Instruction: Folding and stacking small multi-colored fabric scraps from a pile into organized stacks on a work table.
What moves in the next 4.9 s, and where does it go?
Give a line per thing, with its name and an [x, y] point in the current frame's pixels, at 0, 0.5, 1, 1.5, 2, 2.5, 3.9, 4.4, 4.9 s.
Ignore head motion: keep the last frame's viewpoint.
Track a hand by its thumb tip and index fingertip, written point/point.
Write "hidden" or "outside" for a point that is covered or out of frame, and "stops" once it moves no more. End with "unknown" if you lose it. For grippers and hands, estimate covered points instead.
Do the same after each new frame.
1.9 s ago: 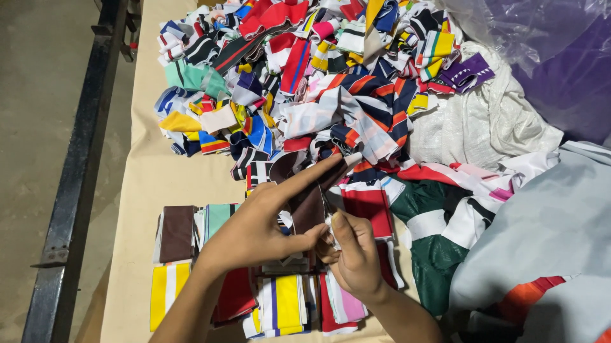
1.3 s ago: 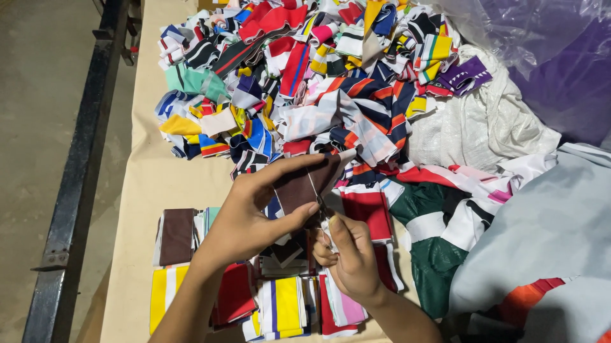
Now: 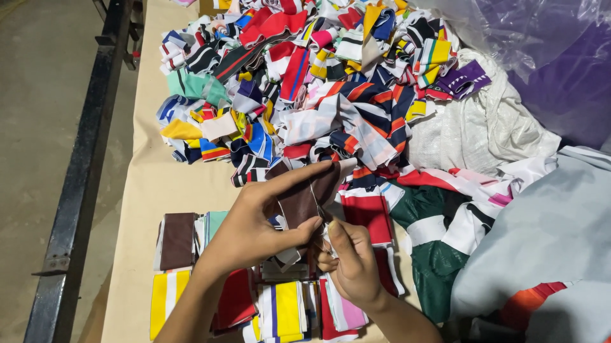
brown fabric strip: [305, 200] [306, 205] [304, 211] [306, 213] [308, 208] [310, 209] [288, 191] [316, 205] [312, 200]
thread snips with white-wrapped handle: [325, 228] [329, 228] [326, 229] [329, 231] [328, 231] [329, 228] [343, 225] [357, 219] [361, 214]
left hand: [318, 221]/[329, 163] [324, 224]/[333, 162] [323, 228]/[332, 162] [323, 234]/[336, 165] [324, 234]/[332, 157] [322, 236]/[335, 155] [299, 200]/[300, 136] [318, 204]/[336, 161] [321, 218]/[322, 146]
right hand: [333, 225]/[324, 242] [339, 223]/[330, 243] [334, 225]/[316, 238] [336, 226]/[329, 251] [336, 225]/[315, 243] [337, 224]/[313, 243] [352, 219]/[321, 209] [342, 213]/[355, 224] [349, 213]/[354, 219]

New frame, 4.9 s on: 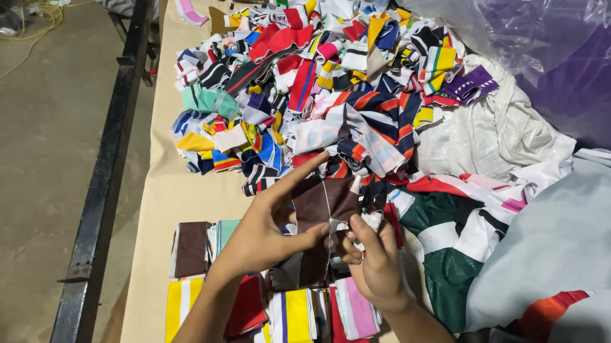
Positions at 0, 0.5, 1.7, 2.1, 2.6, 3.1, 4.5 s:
brown fabric strip: [318, 208] [317, 208] [307, 197] [312, 203] [312, 204] [311, 204] [315, 208]
thread snips with white-wrapped handle: [368, 221] [369, 222] [339, 236] [337, 232] [339, 235] stops
left hand: [327, 225]/[327, 155] [322, 205]/[326, 156] [318, 215]/[316, 152] [323, 225]/[326, 160] [323, 225]/[324, 157] [323, 225]/[324, 156] [328, 232]/[330, 158]
right hand: [356, 221]/[362, 227] [350, 227]/[362, 233] [346, 226]/[341, 250] [342, 226]/[338, 248] [345, 227]/[344, 251] [345, 227]/[344, 250] [345, 229]/[350, 257]

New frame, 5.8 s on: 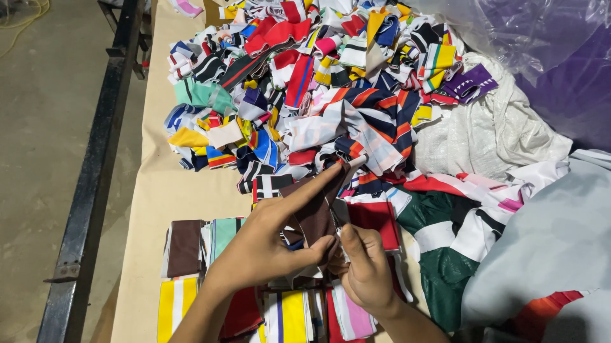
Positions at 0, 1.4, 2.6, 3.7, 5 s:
brown fabric strip: [317, 217] [318, 220] [310, 201] [318, 210] [318, 216]
left hand: [329, 239]/[337, 165] [329, 248]/[342, 169] [327, 219]/[325, 161] [337, 231]/[338, 165] [340, 242]/[339, 165]
right hand: [347, 227]/[349, 260] [348, 226]/[354, 257] [341, 228]/[343, 253] [349, 228]/[338, 243] [348, 226]/[340, 253]

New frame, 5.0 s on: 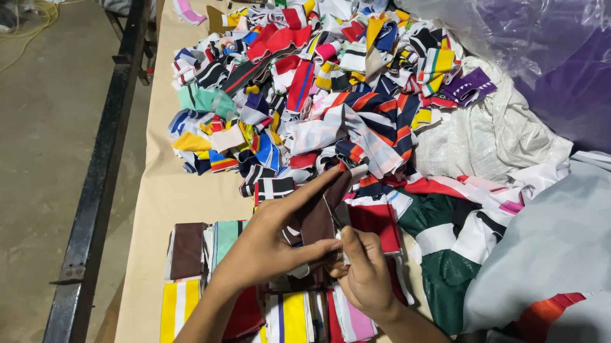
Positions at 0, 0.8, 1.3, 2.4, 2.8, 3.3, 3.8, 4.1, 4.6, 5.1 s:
brown fabric strip: [317, 218] [315, 221] [314, 218] [315, 224] [315, 225] [315, 222] [312, 207] [308, 209] [301, 200] [308, 209]
thread snips with white-wrapped handle: [340, 239] [337, 238] [338, 241] [338, 240] [337, 240] [338, 240] [335, 236] [337, 237] [336, 222] [335, 211]
left hand: [338, 244]/[337, 168] [335, 247]/[337, 168] [331, 227]/[337, 166] [327, 236]/[339, 171] [329, 237]/[339, 169] [332, 235]/[339, 169] [325, 221]/[332, 174] [325, 227]/[329, 168] [323, 214]/[325, 152] [311, 181]/[325, 142]
right hand: [348, 229]/[340, 255] [343, 230]/[336, 258] [344, 227]/[338, 249] [344, 229]/[346, 259] [345, 227]/[343, 258] [345, 228]/[339, 252] [340, 228]/[341, 254] [343, 226]/[334, 244] [343, 222]/[316, 204] [342, 207]/[323, 216]

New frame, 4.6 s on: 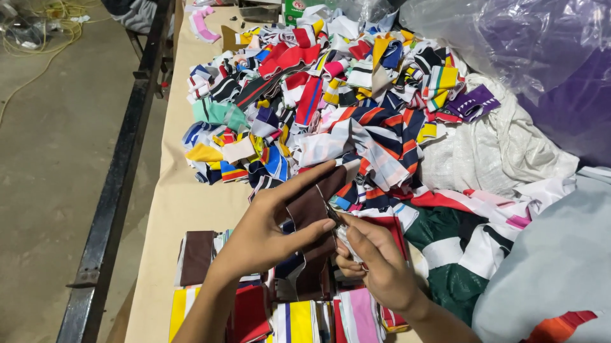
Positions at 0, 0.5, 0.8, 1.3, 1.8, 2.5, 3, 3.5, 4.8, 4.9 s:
brown fabric strip: [310, 210] [317, 219] [318, 217] [319, 220] [315, 237] [302, 232] [304, 255] [309, 257] [306, 253] [305, 253]
thread snips with white-wrapped handle: [343, 233] [343, 223] [337, 225] [337, 231] [339, 251] [319, 250] [324, 263] [331, 272] [325, 266] [324, 266]
left hand: [331, 223]/[334, 165] [320, 192]/[334, 156] [317, 194]/[329, 155] [316, 205]/[326, 159] [316, 227]/[317, 182] [303, 235]/[304, 194] [303, 240]/[311, 202] [311, 247]/[318, 208] [310, 259]/[316, 211] [310, 260]/[316, 210]
right hand: [350, 233]/[324, 215] [349, 219]/[330, 227] [344, 220]/[324, 219] [345, 228]/[318, 209] [346, 249]/[334, 261] [323, 244]/[300, 239] [331, 253]/[320, 232] [335, 256]/[325, 282] [330, 265]/[305, 256] [331, 264]/[306, 260]

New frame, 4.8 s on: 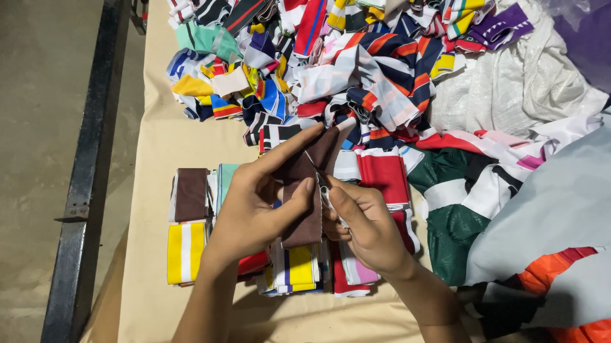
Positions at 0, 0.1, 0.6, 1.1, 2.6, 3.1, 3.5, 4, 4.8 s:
brown fabric strip: [305, 175] [305, 175] [305, 174] [306, 174] [292, 165] [294, 166] [296, 167] [297, 170] [291, 176]
left hand: [310, 182]/[318, 128] [310, 183]/[318, 128] [312, 180]/[321, 125] [313, 181]/[323, 123] [307, 178]/[307, 124] stops
right hand: [332, 191]/[305, 185] [333, 190]/[305, 189] [336, 187]/[334, 212] [335, 187]/[336, 213] [328, 191]/[302, 178] [331, 189]/[325, 208] [333, 190]/[327, 209] [332, 191]/[310, 194] [331, 191]/[306, 189]

